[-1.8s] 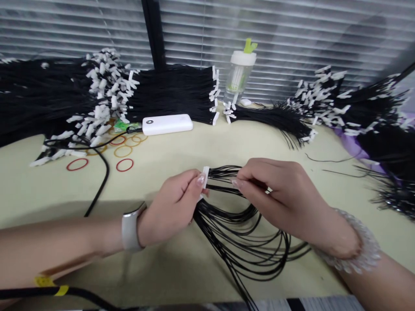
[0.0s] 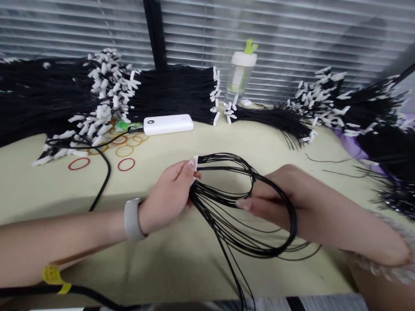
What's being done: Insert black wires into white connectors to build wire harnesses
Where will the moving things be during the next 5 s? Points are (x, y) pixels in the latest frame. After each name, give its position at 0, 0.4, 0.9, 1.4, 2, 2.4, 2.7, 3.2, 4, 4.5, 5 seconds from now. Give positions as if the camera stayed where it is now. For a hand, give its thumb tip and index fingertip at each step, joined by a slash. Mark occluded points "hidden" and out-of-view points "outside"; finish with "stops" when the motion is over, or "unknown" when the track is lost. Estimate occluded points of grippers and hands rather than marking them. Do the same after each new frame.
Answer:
looped black wire harness with white connectors: (235, 206) (234, 202) (236, 213) (233, 223) (234, 226) (232, 226) (231, 226) (230, 229) (234, 215) (232, 217) (237, 210)
left hand: (198, 161)/(199, 181) (199, 161)/(199, 181) (201, 168)/(201, 187) (208, 173)/(205, 195) (210, 175)/(206, 195) (210, 175)/(206, 197) (212, 174)/(206, 197) (213, 177)/(205, 200) (204, 167)/(203, 186) (206, 170)/(204, 188) (204, 167)/(204, 186)
right hand: (244, 209)/(283, 214) (251, 209)/(260, 220) (356, 108)/(356, 83) (232, 186)/(229, 192) (235, 185)/(222, 172) (235, 185)/(229, 185) (234, 192)/(227, 198) (227, 191)/(230, 201) (218, 216)/(242, 231) (213, 211)/(216, 220) (255, 194)/(264, 205)

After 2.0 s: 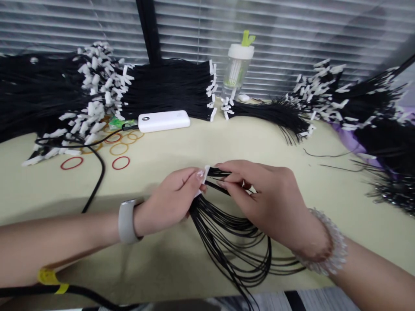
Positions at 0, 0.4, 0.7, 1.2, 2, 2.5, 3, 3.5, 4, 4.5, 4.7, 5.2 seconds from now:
looped black wire harness with white connectors: (230, 223) (228, 223) (227, 223) (226, 226) (231, 212) (229, 214) (234, 207) (228, 212) (230, 220) stops
left hand: (206, 171)/(202, 192) (206, 172)/(202, 194) (207, 171)/(202, 194) (209, 174)/(201, 197) (199, 164)/(199, 183) (201, 166)/(200, 185) (199, 164)/(200, 183) (200, 167)/(200, 186) (205, 173)/(203, 192) (206, 174)/(204, 193) (207, 175)/(204, 194) (207, 177)/(204, 196)
right hand: (231, 181)/(217, 168) (231, 181)/(225, 182) (230, 189)/(223, 195) (223, 188)/(227, 198) (214, 213)/(239, 227) (209, 208)/(212, 217) (252, 190)/(261, 201) (303, 121)/(311, 85) (232, 181)/(233, 189) (230, 180)/(231, 189) (228, 181)/(231, 192) (225, 183)/(228, 188)

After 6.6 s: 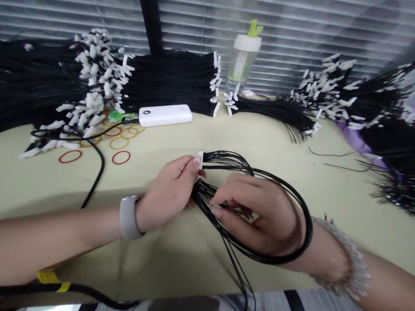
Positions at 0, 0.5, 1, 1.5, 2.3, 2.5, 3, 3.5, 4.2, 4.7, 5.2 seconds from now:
looped black wire harness with white connectors: (237, 206) (236, 204) (236, 201) (239, 212) (235, 220) (234, 221) (234, 223) (244, 225) (238, 210) (238, 206) (237, 210)
left hand: (203, 159)/(202, 178) (203, 159)/(202, 178) (203, 160)/(203, 179) (207, 163)/(205, 184) (210, 169)/(205, 189) (212, 170)/(206, 190) (213, 171)/(208, 194) (211, 166)/(207, 187) (206, 161)/(204, 180) (205, 161)/(205, 181) (208, 165)/(205, 186)
right hand: (222, 211)/(217, 211) (219, 208)/(222, 215) (237, 201)/(246, 212) unknown

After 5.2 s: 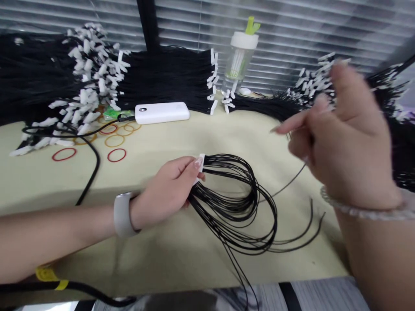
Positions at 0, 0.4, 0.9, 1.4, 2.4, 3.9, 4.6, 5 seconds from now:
left hand: (204, 161)/(202, 182) (206, 161)/(202, 183) (207, 165)/(203, 185) (207, 166)/(203, 187) (200, 156)/(200, 174) (199, 156)/(199, 174) (199, 159)/(200, 179) (204, 163)/(201, 184)
right hand: (316, 107)/(334, 65) (229, 174)/(229, 181) (230, 175)/(228, 182) (227, 174)/(223, 179) (236, 214)/(271, 222) (215, 202)/(219, 212) (296, 113)/(290, 101) (232, 173)/(230, 178)

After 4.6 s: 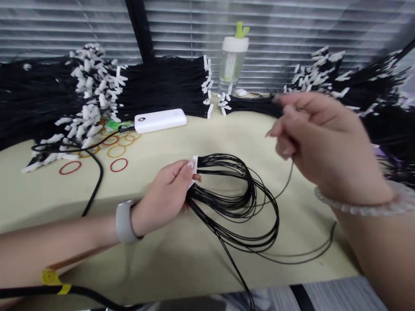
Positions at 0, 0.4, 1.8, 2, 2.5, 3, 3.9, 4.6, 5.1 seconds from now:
looped black wire harness with white connectors: (231, 205) (231, 216) (229, 222) (229, 226) (233, 204) (230, 204) (231, 206) stops
left hand: (196, 164)/(198, 183) (201, 168)/(199, 188) (205, 174)/(202, 195) (206, 177)/(204, 197) (195, 162)/(198, 179) (197, 163)/(199, 181) stops
right hand: (285, 114)/(279, 103) (228, 176)/(227, 181) (227, 185)/(218, 186) (225, 187)/(218, 190) (234, 175)/(257, 172) (205, 203)/(217, 218) (204, 202)/(217, 218) (207, 205)/(220, 216) (264, 150)/(261, 154)

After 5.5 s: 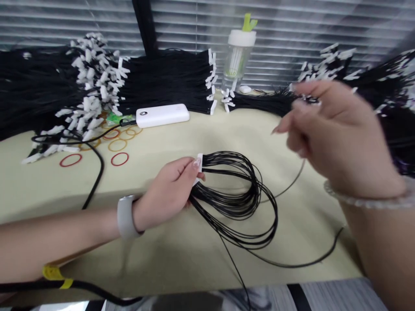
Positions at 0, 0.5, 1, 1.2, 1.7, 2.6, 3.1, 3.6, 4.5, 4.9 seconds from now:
looped black wire harness with white connectors: (233, 203) (232, 208) (232, 210) (232, 210) (232, 210) (229, 209) (231, 210) (232, 213) (235, 198) (232, 196)
left hand: (203, 162)/(202, 181) (206, 165)/(202, 185) (205, 168)/(204, 186) (207, 168)/(204, 185) (208, 169)/(204, 187) (206, 164)/(201, 186) (208, 165)/(203, 187) (210, 169)/(205, 189) (199, 157)/(201, 175) (196, 156)/(197, 173)
right hand: (297, 111)/(291, 98) (230, 170)/(226, 177) (227, 171)/(223, 178) (227, 170)/(223, 176) (224, 172)/(222, 181) (227, 173)/(222, 177) (231, 176)/(228, 181) (229, 178)/(221, 180) (244, 180)/(280, 186) (222, 211)/(243, 221)

